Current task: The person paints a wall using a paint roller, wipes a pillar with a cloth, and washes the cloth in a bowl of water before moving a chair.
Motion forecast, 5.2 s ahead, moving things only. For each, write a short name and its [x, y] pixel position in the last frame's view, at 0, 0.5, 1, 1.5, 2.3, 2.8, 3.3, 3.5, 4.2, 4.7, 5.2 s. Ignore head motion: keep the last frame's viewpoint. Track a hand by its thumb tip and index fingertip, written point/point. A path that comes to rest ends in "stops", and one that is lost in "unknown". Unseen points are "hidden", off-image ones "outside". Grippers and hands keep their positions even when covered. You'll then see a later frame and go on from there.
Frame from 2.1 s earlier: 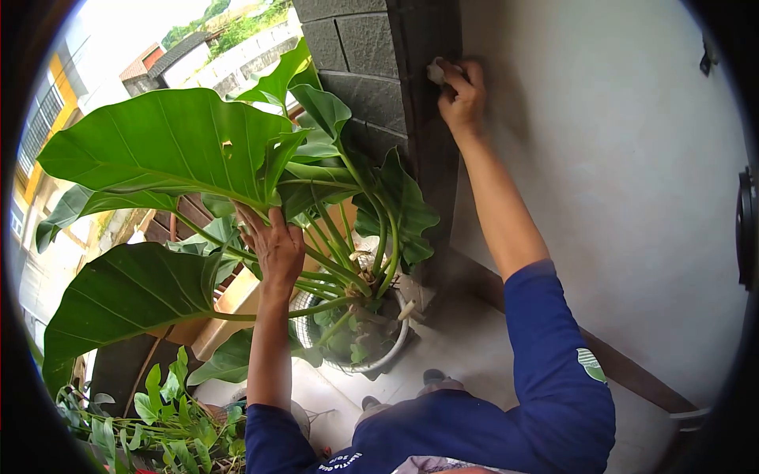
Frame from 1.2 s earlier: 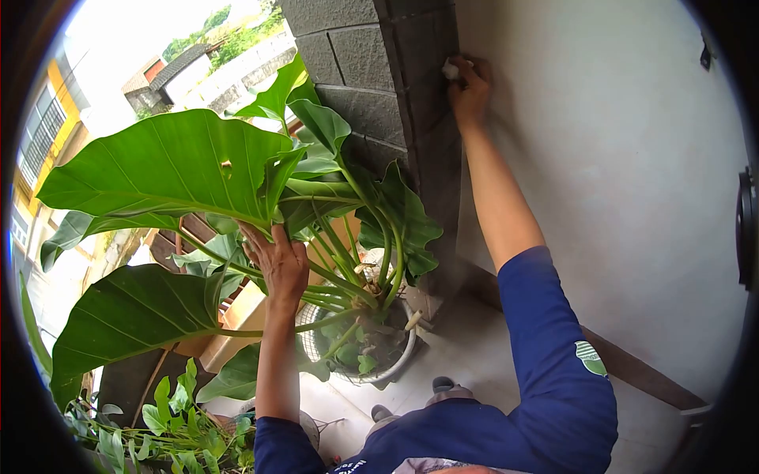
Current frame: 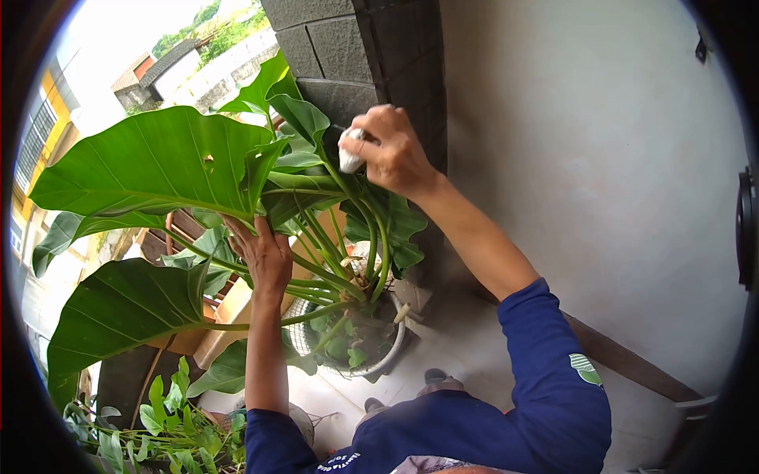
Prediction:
white cloth: [351, 150] [400, 132] [412, 130] [407, 142] [414, 125] [425, 116] [428, 123] [444, 117] [433, 119] [427, 123] [429, 160]
right hand: [366, 153]/[347, 145] [403, 133]/[405, 126] [426, 134]/[415, 123] [418, 146]/[410, 131] [420, 134]/[409, 130] [428, 129]/[420, 122] [430, 119]/[431, 122] [453, 100]/[453, 103] [430, 122]/[434, 122] [425, 125]/[433, 122] [428, 161]/[434, 158]

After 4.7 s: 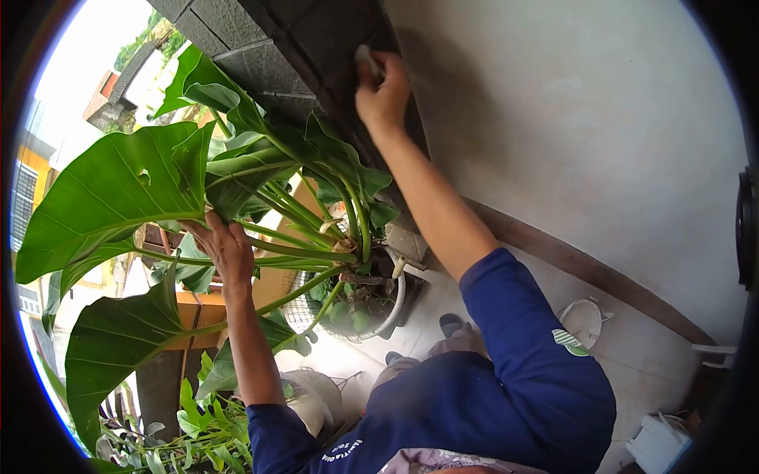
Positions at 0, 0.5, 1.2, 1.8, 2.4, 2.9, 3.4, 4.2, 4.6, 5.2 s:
white cloth: [365, 60] [384, 102] [403, 116] [437, 258] [311, 353] [241, 397] [220, 384] [182, 328] [165, 297] [171, 275]
left hand: [227, 224]/[205, 205] [228, 223]/[205, 203] [230, 224]/[206, 204] [258, 265]/[214, 231] [241, 420]/[249, 414] [246, 404]/[233, 396] [223, 390]/[218, 387] [183, 323]/[185, 317] [168, 305]/[171, 300] [175, 284]/[175, 283]
right hand: [363, 64]/[373, 58] [382, 103]/[389, 99] [399, 112]/[407, 104] [427, 255]/[433, 248] [263, 379]/[266, 373] [247, 401]/[235, 383] [219, 383]/[220, 381] [167, 313]/[172, 315] [155, 293]/[163, 279] [159, 268]/[175, 254]

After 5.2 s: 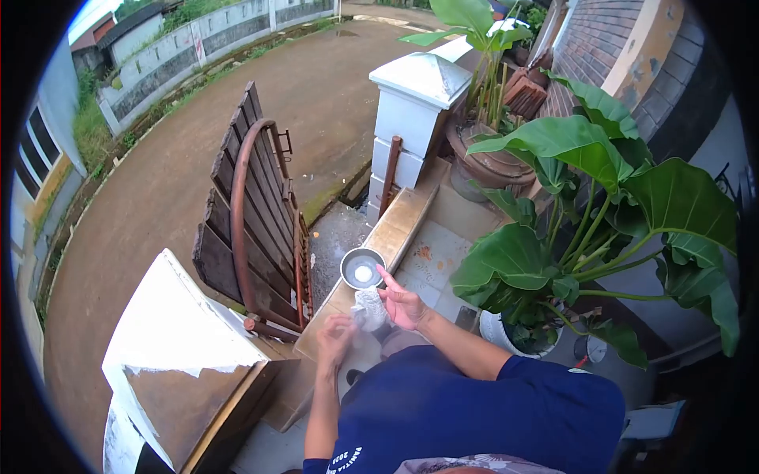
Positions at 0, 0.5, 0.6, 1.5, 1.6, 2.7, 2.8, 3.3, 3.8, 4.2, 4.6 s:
white cloth: [369, 308] [363, 293] [365, 293] [373, 294] [379, 293] [381, 282] [377, 278] [351, 292] [331, 293] [319, 286] [312, 282]
metal bowl: [362, 269] [362, 269] [362, 269] [362, 269] [362, 269] [362, 269] [362, 269] [362, 269] [362, 269] [360, 268] [339, 255]
left hand: [357, 328]/[352, 324] [354, 303]/[352, 296] [354, 302]/[352, 295] [328, 295]/[333, 288] [357, 305]/[357, 298] [341, 299]/[335, 292] [338, 298]/[333, 296] [347, 298]/[348, 294] [329, 285]/[328, 288] [323, 287]/[317, 285] [316, 282]/[309, 281]
right hand: [390, 291]/[378, 269] [382, 273]/[360, 260] [381, 276]/[362, 262] [390, 280]/[387, 266] [388, 278]/[383, 265] [401, 268]/[402, 257] [393, 265]/[395, 253] [370, 311]/[358, 300] [382, 266]/[392, 265] [377, 269]/[374, 261] [361, 253]/[354, 240]

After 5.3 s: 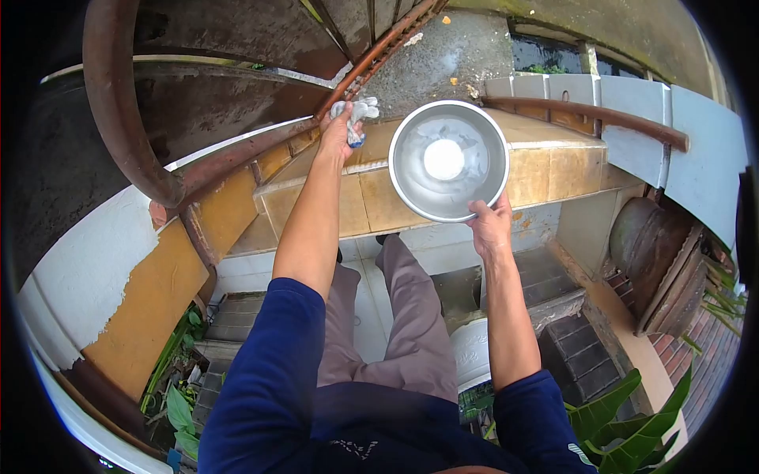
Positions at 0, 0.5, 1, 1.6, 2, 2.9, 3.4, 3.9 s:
white cloth: [356, 117] [364, 116] [362, 122] [373, 135] [379, 129] [346, 115] [377, 139] [380, 144]
metal bowl: [448, 160] [430, 152] [443, 152] [428, 149] [452, 153] [470, 192] stops
left hand: [347, 99]/[351, 103] [378, 108]/[374, 112] [365, 106]/[362, 104] [383, 121]/[385, 116] [383, 112]/[381, 116] [352, 108]/[350, 99] [379, 125]/[379, 116] [387, 152]/[397, 141]
right hand: [471, 203]/[481, 176] [461, 194]/[474, 160] [466, 197]/[478, 169] [462, 195]/[485, 154] [464, 196]/[483, 172] [499, 211]/[512, 201] [383, 148]/[396, 132] [395, 118]/[380, 112]

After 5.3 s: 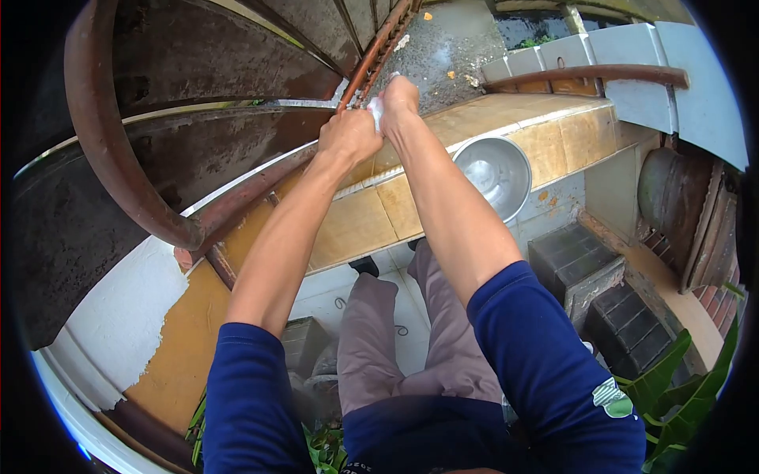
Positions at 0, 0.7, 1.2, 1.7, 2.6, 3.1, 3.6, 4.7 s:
white cloth: [375, 113] [389, 153] [375, 138] [385, 129] [371, 135] [369, 140] [374, 170] [337, 131]
metal bowl: [492, 179] [485, 178] [443, 139] [451, 130] [497, 178] stops
left hand: [374, 134]/[360, 131] [386, 146]/[396, 147] [384, 129]/[385, 126] [386, 114]/[395, 116] [375, 120]/[372, 129] [376, 141]/[382, 138] [380, 182]/[378, 188] [358, 153]/[341, 150]
right hand: [395, 69]/[381, 83] [506, 204]/[515, 182] [483, 175]/[498, 139] [472, 171]/[485, 148] [509, 208]/[514, 196] [530, 204]/[544, 195] [370, 142]/[353, 148] [326, 85]/[343, 90]

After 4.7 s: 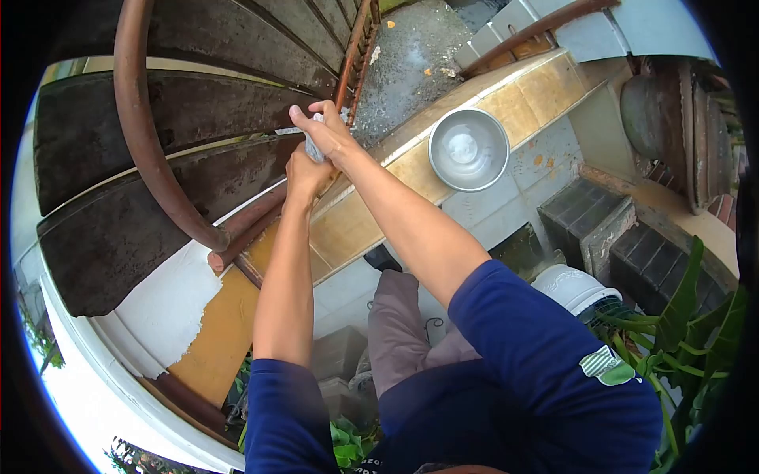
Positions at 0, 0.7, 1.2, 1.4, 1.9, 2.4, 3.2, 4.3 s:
white cloth: [314, 141] [322, 293] [433, 365] [460, 417] [529, 435] [515, 445] [550, 447] [562, 430]
left hand: [335, 154]/[322, 155] [303, 289]/[327, 270] [416, 351]/[426, 339] [460, 406]/[464, 390] [529, 411]/[528, 403] [522, 459]/[528, 448] [553, 440]/[552, 432] [564, 441]/[562, 435]
right hand: [294, 110]/[312, 111] [338, 353]/[329, 283] [456, 364]/[457, 354] [472, 429]/[478, 412] [530, 440]/[526, 428] [521, 446]/[520, 442] [539, 462]/[545, 458] [563, 423]/[565, 418]

